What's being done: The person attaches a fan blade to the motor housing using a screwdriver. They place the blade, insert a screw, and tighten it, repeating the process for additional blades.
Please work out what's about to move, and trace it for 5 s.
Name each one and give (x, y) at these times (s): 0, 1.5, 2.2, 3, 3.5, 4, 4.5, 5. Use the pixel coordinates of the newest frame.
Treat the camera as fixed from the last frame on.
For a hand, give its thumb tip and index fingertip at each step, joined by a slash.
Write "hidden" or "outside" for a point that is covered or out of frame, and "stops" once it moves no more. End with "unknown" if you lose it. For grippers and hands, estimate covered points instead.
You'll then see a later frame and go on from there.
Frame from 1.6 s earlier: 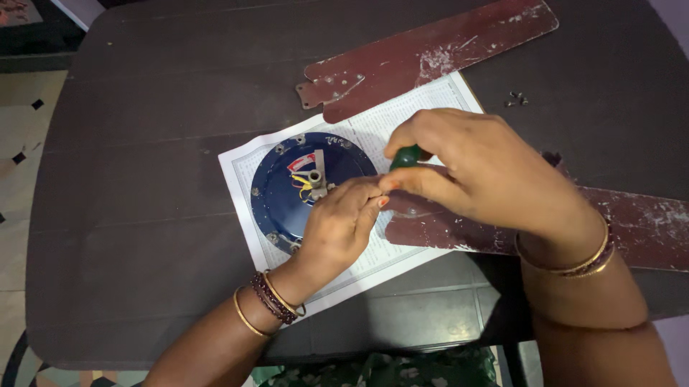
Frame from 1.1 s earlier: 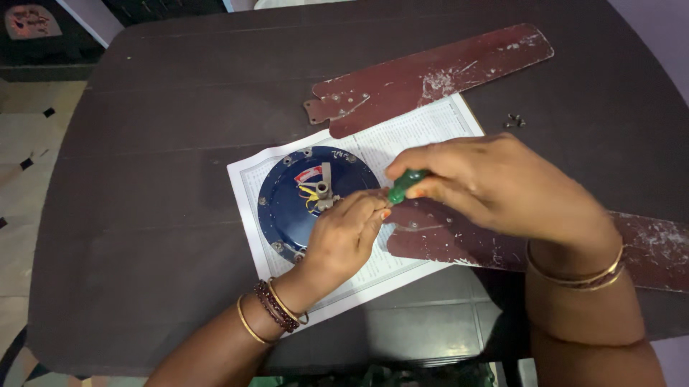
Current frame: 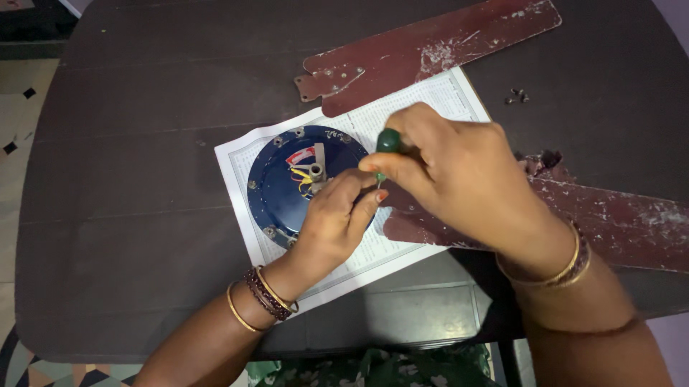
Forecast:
green-handled screwdriver: (385, 151) (395, 169) (428, 146) (410, 167) (407, 174) (408, 175) (409, 169) (409, 156)
left hand: (378, 195)/(376, 182) (374, 193)/(382, 185) (358, 197)/(381, 174) (362, 197)/(384, 173) (363, 197)/(382, 175) (366, 194)/(382, 176) (366, 197)/(383, 175) (371, 194)/(383, 178)
right hand: (371, 170)/(394, 144) (387, 190)/(398, 158) (436, 147)/(433, 118) (419, 170)/(411, 142) (418, 177)/(411, 152) (421, 177)/(417, 150) (417, 174)/(420, 145) (399, 178)/(409, 146)

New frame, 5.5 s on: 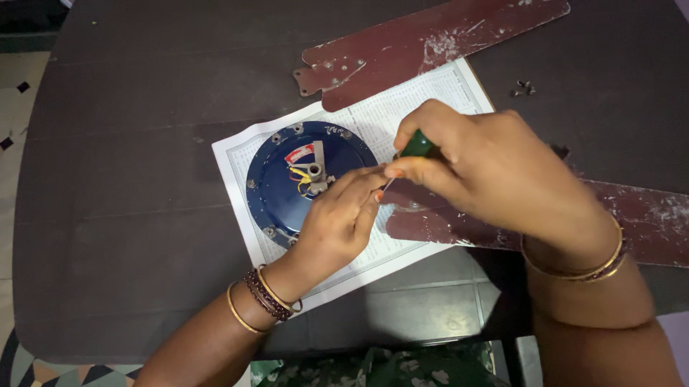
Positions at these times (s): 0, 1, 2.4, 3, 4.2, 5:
green-handled screwdriver: (411, 151) (390, 172) (387, 180) (385, 171) (393, 172) (388, 179)
left hand: (378, 193)/(387, 176) (385, 194)/(376, 194) stops
right hand: (393, 172)/(413, 141) (401, 174)/(377, 156) (388, 192)/(367, 158) (386, 186)/(382, 152) (385, 192)/(385, 157) (397, 191)/(375, 160)

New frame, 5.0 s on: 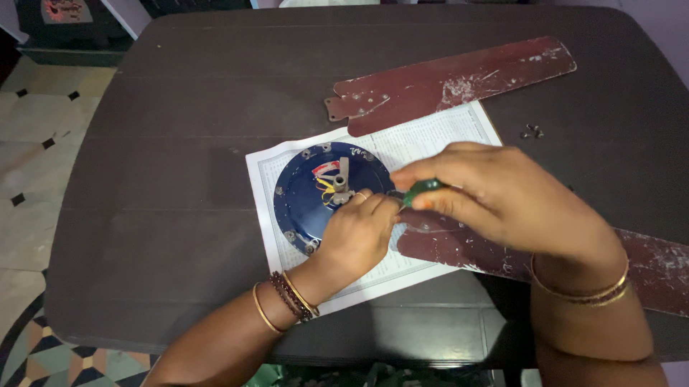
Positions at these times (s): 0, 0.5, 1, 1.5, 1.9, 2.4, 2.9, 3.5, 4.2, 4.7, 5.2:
green-handled screwdriver: (413, 195) (406, 191) (411, 178) (463, 174) (506, 153) (537, 145) (529, 143) (537, 127) (443, 160) (440, 157) (439, 153)
worn maroon fan blade: (632, 264) (632, 264) (632, 264) (632, 264) (555, 245) (573, 236) (561, 226) (532, 118) (422, 56) (421, 60) (415, 62)
left hand: (394, 218)/(396, 212) (388, 219)/(392, 209) (396, 215)/(396, 202) (373, 209)/(374, 171) (356, 192)/(353, 164) (351, 189)/(340, 156) (359, 192)/(341, 156) (363, 193)/(332, 154) (360, 181)/(315, 162) (363, 177)/(317, 156) (362, 178)/(318, 157)
right hand: (421, 205)/(403, 177) (402, 206)/(407, 186) (390, 199)/(413, 174) (453, 187)/(468, 156) (488, 161)/(515, 125) (524, 142)/(560, 112) (515, 149)/(549, 115) (512, 134)/(548, 102) (434, 174)/(444, 146) (433, 171)/(444, 142) (432, 165)/(443, 139)

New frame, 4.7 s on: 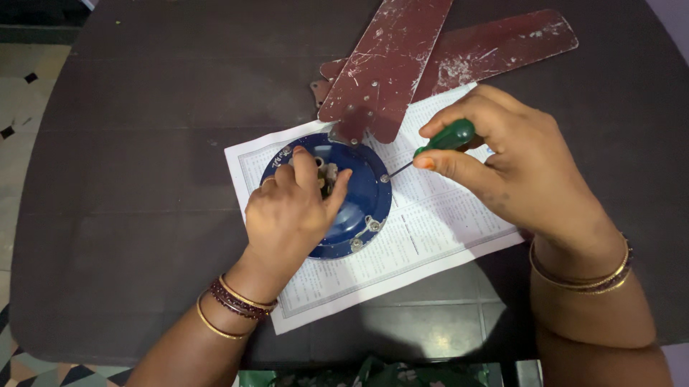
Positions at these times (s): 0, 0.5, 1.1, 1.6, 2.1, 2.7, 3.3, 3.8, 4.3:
green-handled screwdriver: (426, 151) (425, 146) (414, 137) (423, 141) (424, 137) (427, 138) (426, 130) (483, 137) (452, 144)
worn maroon fan blade: (397, 45) (393, 47) (377, 42) (392, 43) (413, 46) (444, 53) (431, 51) (377, 56) (369, 55)
left hand: (347, 172)/(297, 151) (346, 173)/(298, 152) (353, 184)/(313, 151) (347, 187)/(323, 151) (345, 190)/(325, 150) (342, 192)/(325, 149) (342, 189)/(318, 156) (341, 182)/(314, 152) (345, 178)/(312, 154)
right hand: (419, 166)/(431, 134) (418, 159)/(430, 131) (399, 153)/(402, 113) (423, 144)/(417, 113) (429, 133)/(416, 87) (435, 134)/(423, 99) (415, 107)/(440, 76) (487, 84)/(512, 57) (453, 103)/(471, 70)

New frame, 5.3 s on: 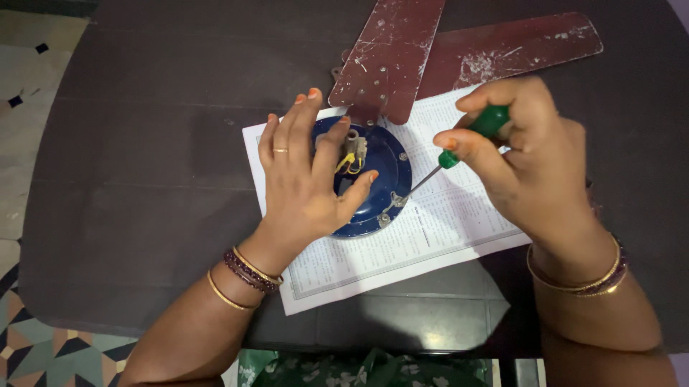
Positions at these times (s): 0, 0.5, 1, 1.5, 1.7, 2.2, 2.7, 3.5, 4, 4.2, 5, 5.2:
green-handled screwdriver: (451, 157) (448, 158) (441, 163) (437, 170) (440, 168) (429, 177) (427, 176) (421, 172) (429, 169) (427, 168) (422, 175) (431, 164)
worn maroon fan blade: (397, 32) (396, 34) (401, 35) (407, 35) (426, 37) (426, 36) (429, 32) (426, 29) (428, 35) stops
left hand: (372, 172)/(343, 122) (372, 212)/(392, 164) (404, 236)/(417, 169) (393, 221)/(405, 164) (390, 226)/(404, 167) (402, 233)/(394, 196) (399, 229)/(390, 200) (380, 211)/(399, 190) (383, 208)/(399, 193) (374, 206)/(399, 194) (387, 206)/(403, 192) (384, 205)/(403, 191)
right hand: (441, 136)/(475, 107) (436, 137)/(473, 113) (424, 143)/(452, 116) (433, 159)/(429, 140) (446, 161)/(433, 124) (424, 197)/(407, 155) (441, 181)/(421, 153) (429, 171)/(423, 128) (411, 193)/(420, 148) (420, 183)/(425, 149) (421, 189)/(417, 149) (412, 184)/(424, 146)

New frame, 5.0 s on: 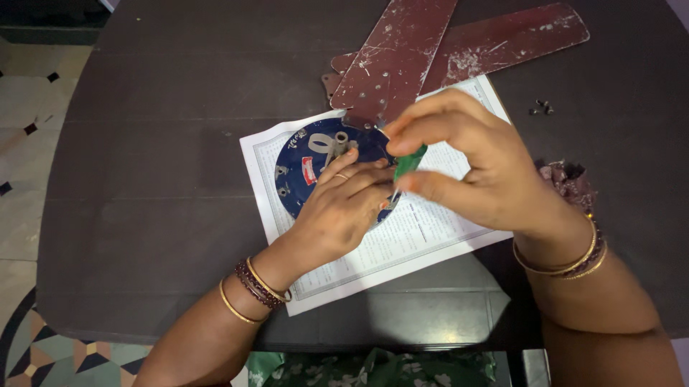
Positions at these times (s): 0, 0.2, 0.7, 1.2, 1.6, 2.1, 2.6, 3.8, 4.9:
green-handled screwdriver: (404, 171) (413, 160) (410, 167) (402, 172) (402, 171) (405, 161) (401, 165) (410, 159) (406, 167)
worn maroon fan blade: (404, 38) (404, 35) (408, 32) (410, 26) (408, 25) (392, 25) (400, 26) (421, 25) (431, 30)
left hand: (379, 204)/(394, 190) (376, 203)/(394, 188) (384, 210)/(390, 196) (391, 211)/(387, 197) (394, 206)/(390, 189) (390, 199)/(393, 180) (388, 195)/(393, 188) (394, 204)/(388, 198) (387, 202)/(390, 196)
right hand: (404, 184)/(397, 146) (396, 180)/(405, 143) (425, 161)/(402, 130) (410, 179)/(393, 146) (403, 191)/(390, 154) (406, 164)/(402, 132) (405, 183)/(392, 139) (408, 174)/(404, 124) (424, 157)/(397, 124)

